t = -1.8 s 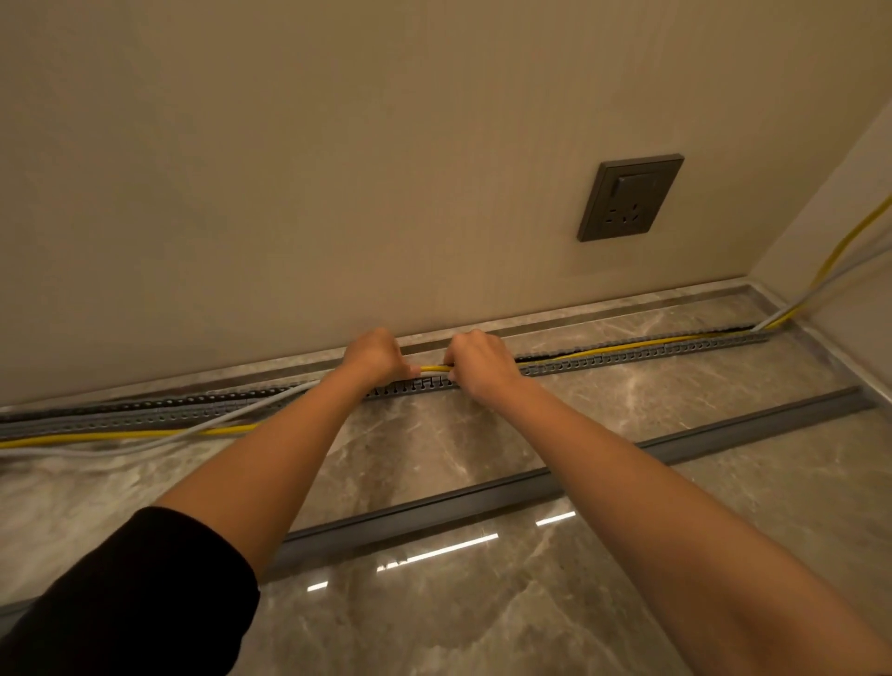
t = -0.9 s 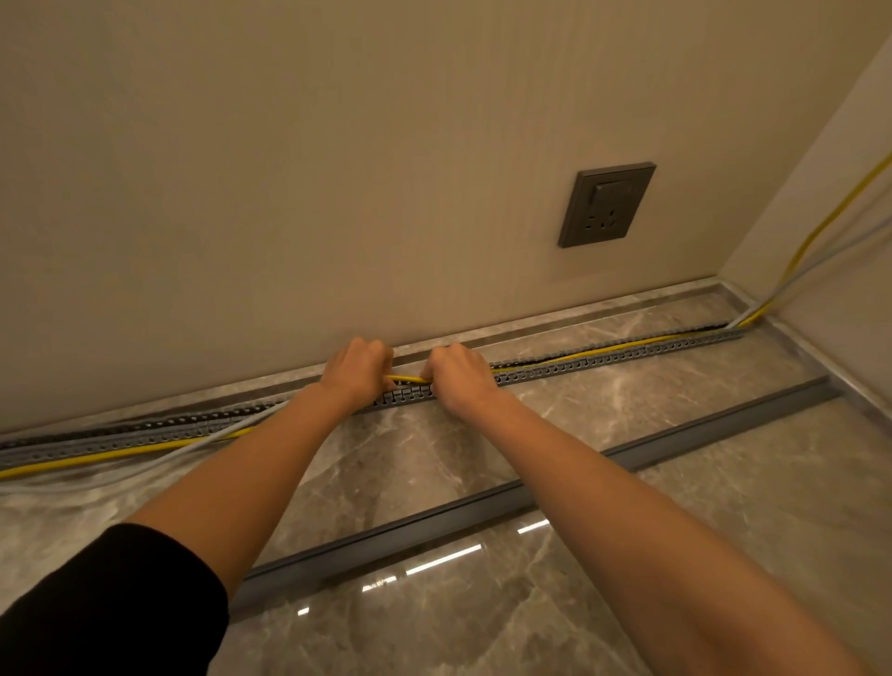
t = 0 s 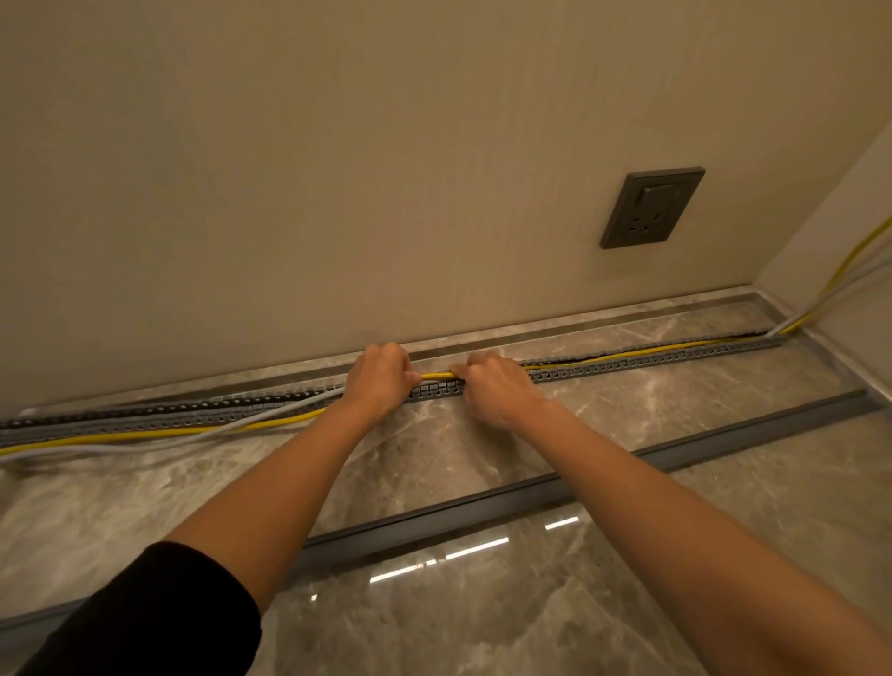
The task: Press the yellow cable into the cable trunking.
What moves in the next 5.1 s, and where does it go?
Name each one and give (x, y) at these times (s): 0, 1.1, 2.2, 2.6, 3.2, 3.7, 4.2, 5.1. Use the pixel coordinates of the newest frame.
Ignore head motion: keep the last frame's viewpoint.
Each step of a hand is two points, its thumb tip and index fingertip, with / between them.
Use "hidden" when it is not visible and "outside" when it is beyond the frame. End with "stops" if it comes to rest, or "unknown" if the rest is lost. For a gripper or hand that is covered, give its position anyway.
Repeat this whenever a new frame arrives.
yellow cable: (436, 376) (426, 383) (391, 378) (392, 379) (397, 381) (393, 370) (400, 377) (397, 387)
gray cable: (286, 408) (275, 409) (243, 416) (240, 412) (225, 417) (217, 415) (213, 424) (222, 422)
left hand: (421, 372)/(409, 377) (397, 369)/(403, 382) (338, 427)/(345, 407) (339, 417)/(345, 403) (360, 374)/(366, 367) (373, 371)/(363, 375) (376, 381)/(373, 374) (379, 385)/(363, 387)
right hand: (462, 376)/(454, 366) (445, 388)/(440, 380) (397, 383)/(398, 377) (395, 382)/(398, 378) (404, 386)/(404, 370) (406, 380)/(404, 368) (420, 379)/(408, 376) (415, 379)/(412, 378)

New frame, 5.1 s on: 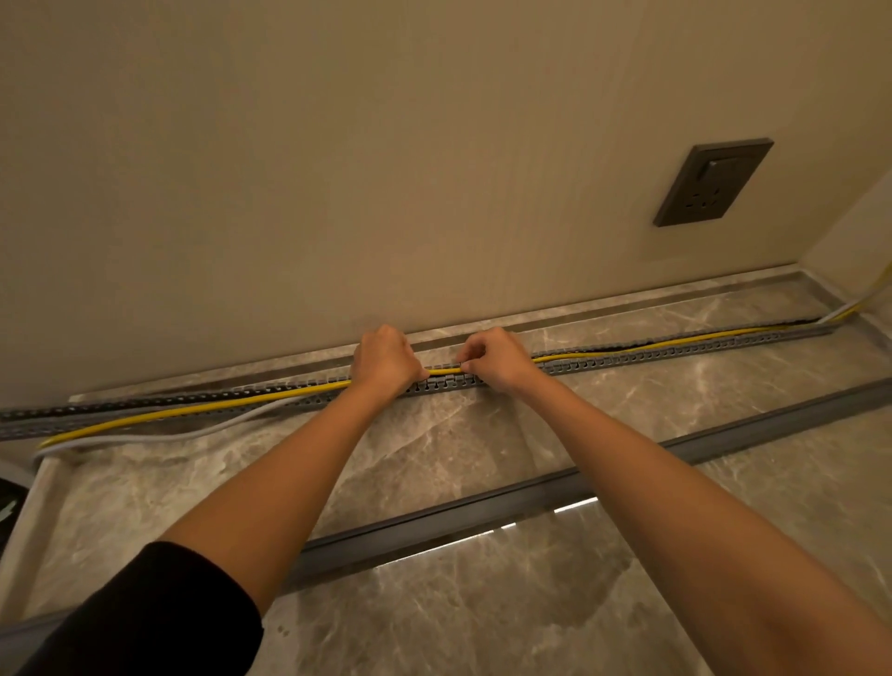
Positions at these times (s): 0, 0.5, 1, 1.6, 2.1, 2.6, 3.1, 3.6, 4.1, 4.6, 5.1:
yellow cable: (443, 371) (439, 371) (415, 367) (393, 370) (395, 371) (393, 377) (389, 380) (367, 379) (336, 379) (318, 380) (315, 385)
gray cable: (272, 407) (270, 405) (249, 408) (245, 417) (389, 378) (263, 399) (254, 398) (230, 404) (330, 386) (167, 411) (147, 410)
left hand: (427, 369)/(409, 371) (426, 352)/(429, 357) (366, 373)/(360, 366) (371, 365)/(367, 372) (363, 365)/(367, 365) (370, 368)/(361, 362) (372, 371)/(358, 360) (351, 375)/(348, 377) (295, 384)/(287, 377) (285, 376)/(288, 372) (264, 375)/(281, 382)
right hand: (461, 363)/(457, 361) (459, 377)/(453, 359) (474, 364)/(467, 359) (412, 369)/(411, 362) (416, 374)/(407, 372) (414, 370)/(406, 369) (404, 389)/(413, 377) (376, 386)/(379, 365) (380, 378)/(377, 361) (343, 388)/(340, 374) (348, 388)/(341, 375)

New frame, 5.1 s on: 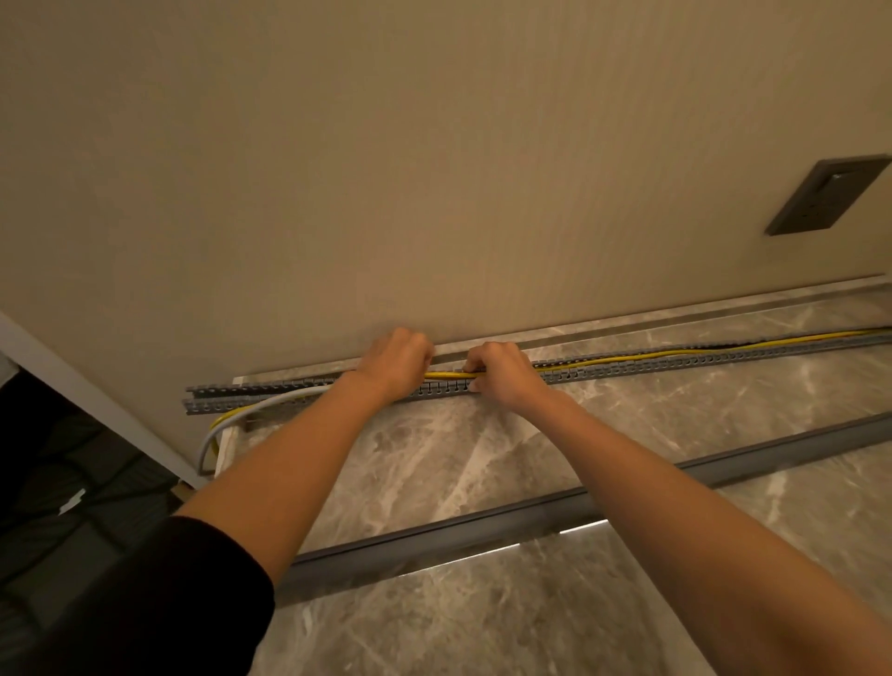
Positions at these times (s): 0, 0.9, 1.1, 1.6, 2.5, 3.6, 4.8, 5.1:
yellow cable: (449, 375) (456, 378) (457, 378) (421, 378) (373, 370) (390, 382) (323, 381) (341, 366)
gray cable: (307, 392) (330, 388) (335, 386) (418, 370) (368, 381) (387, 375) (323, 387) (336, 372)
left hand: (410, 363)/(420, 371) (443, 372)/(427, 365) (444, 376)/(432, 365) (397, 365)/(393, 370) (345, 374)/(338, 374) (368, 377)/(365, 385) (297, 390)/(294, 381) (289, 355)/(313, 347)
right hand: (477, 379)/(467, 367) (477, 385)/(468, 372) (478, 385)/(468, 372) (436, 383)/(431, 358) (405, 383)/(391, 373) (412, 378)/(405, 373) (346, 394)/(340, 386) (353, 392)/(356, 381)

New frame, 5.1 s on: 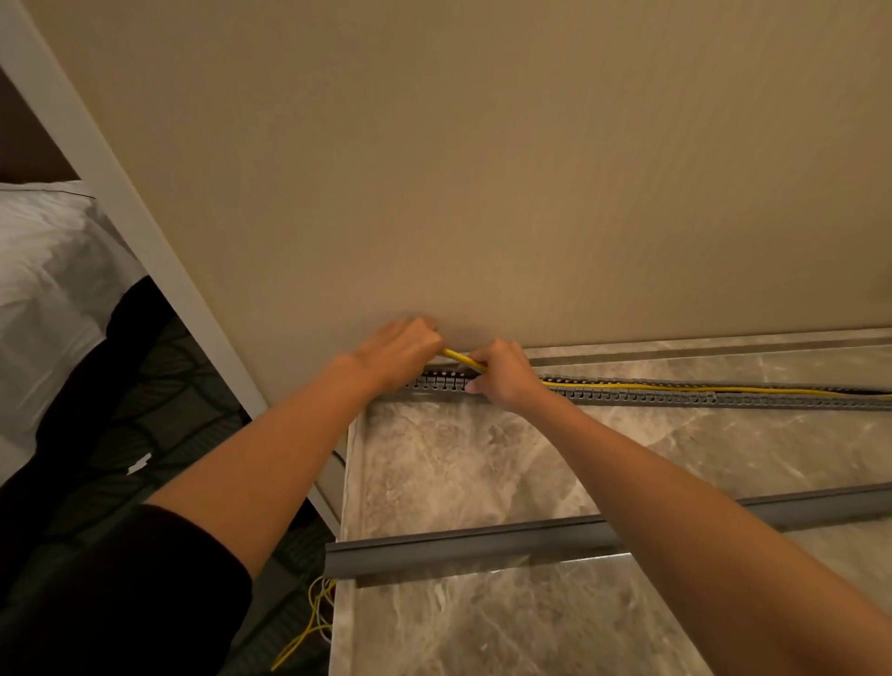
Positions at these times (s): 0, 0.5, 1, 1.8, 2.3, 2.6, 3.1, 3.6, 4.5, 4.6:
yellow cable: (460, 358) (457, 374) (455, 371) (400, 372) (403, 365) (406, 363) (411, 368) (430, 371) (445, 374) (444, 378)
gray cable: (454, 364) (454, 378) (455, 376) (400, 381) (403, 371) (407, 371) (411, 374) (430, 380) (442, 379) (443, 382)
left hand: (419, 342)/(434, 338) (439, 375)/(433, 376) (451, 371)/(433, 379) (362, 391)/(352, 362) (350, 368)/(371, 355) (355, 358)/(368, 353) (385, 370)/(373, 359) (408, 368)/(398, 368) (427, 368)/(416, 369) (426, 367)/(419, 369)
right hand: (468, 385)/(469, 374) (472, 390)/(465, 369) (474, 373)/(468, 375) (430, 389)/(415, 375) (438, 379)/(423, 368) (443, 382)/(427, 369) (435, 384)/(422, 363) (452, 378)/(454, 376) (467, 379)/(462, 381) (470, 381)/(458, 381)

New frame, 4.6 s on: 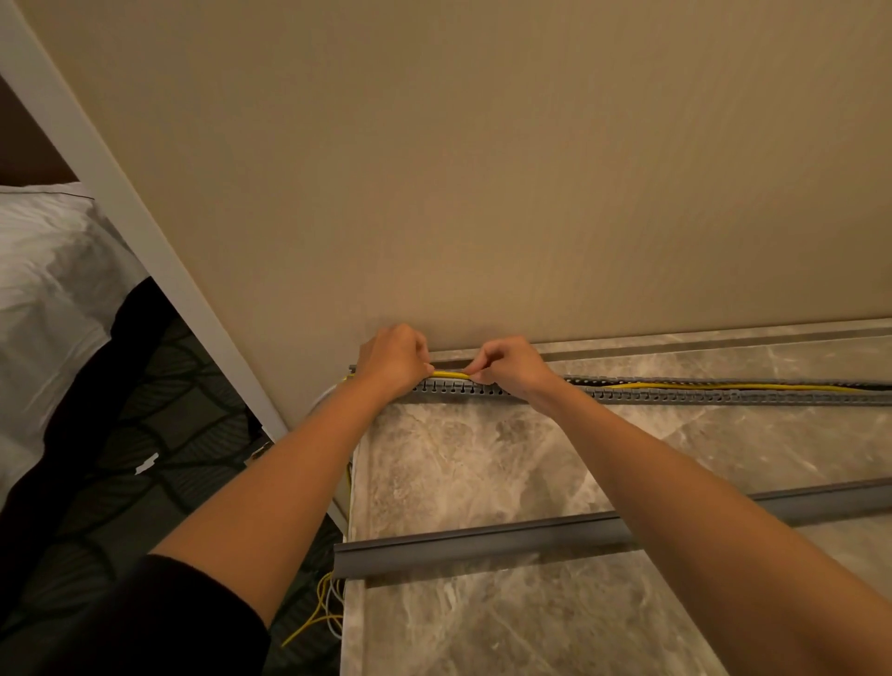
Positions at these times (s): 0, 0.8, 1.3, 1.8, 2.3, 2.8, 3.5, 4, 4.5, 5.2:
yellow cable: (450, 375) (527, 383) (595, 387) (772, 387) outside (884, 349) (861, 348) (883, 345) (879, 343) outside
gray cable: (449, 379) (325, 397) (333, 393) outside outside outside outside outside outside outside
slotted gray cable trunking: (690, 397) (707, 394) (753, 394) (845, 399) outside outside outside outside outside outside
left hand: (431, 364)/(424, 366) (502, 374)/(504, 376) (564, 379)/(569, 377) (748, 390)/(728, 378) outside/(891, 378) (863, 349)/(841, 341) outside outside outside outside
right hand: (477, 378)/(465, 377) (554, 375)/(547, 374) (618, 381)/(607, 372) (815, 393)/(790, 368) outside outside outside outside outside outside

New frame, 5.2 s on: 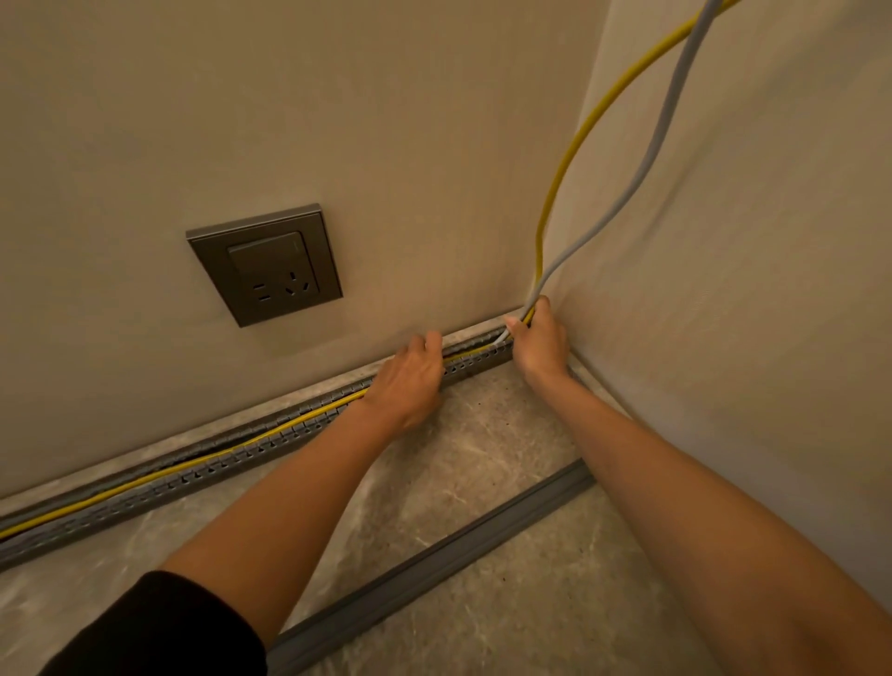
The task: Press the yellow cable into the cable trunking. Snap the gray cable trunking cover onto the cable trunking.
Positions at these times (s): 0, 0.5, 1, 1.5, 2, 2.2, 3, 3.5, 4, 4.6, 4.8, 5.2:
yellow cable: (341, 401) (334, 410) (337, 409) (326, 415) (348, 401) (345, 400) (10, 527) (46, 515) (140, 484) stops
gray cable: (527, 307) (566, 290) (563, 293) (563, 292) (549, 302) (546, 302) (530, 321) (537, 323) (540, 308) stops
slotted gray cable trunking: (286, 440) (285, 445) (286, 443) (278, 447) (295, 433) (290, 433) outside (4, 553) (122, 513) stops
gray trunking cover: (404, 580) (404, 580) (404, 580) (404, 580) (404, 580) (404, 580) (404, 580) (404, 580) (404, 580) (199, 592) (173, 529) (183, 438)
left hand: (432, 369)/(433, 354) (437, 370)/(438, 349) (437, 370)/(438, 346) (431, 376)/(430, 350) (437, 378)/(436, 367) (429, 375)/(426, 358) (131, 494)/(147, 461) (167, 469)/(174, 440) (405, 632)/(369, 554) (370, 521)/(351, 478) (359, 486)/(321, 456) (324, 423)/(297, 385)
right hand: (512, 315)/(524, 317) (538, 313)/(551, 310) (523, 316)/(526, 323) (537, 309)/(546, 315) (560, 326)/(555, 322) (546, 339)/(540, 327) (243, 446)/(241, 433) (273, 449)/(268, 432) (427, 561)/(433, 516) (479, 446)/(476, 423) (476, 411)/(466, 387) (436, 381)/(429, 348)

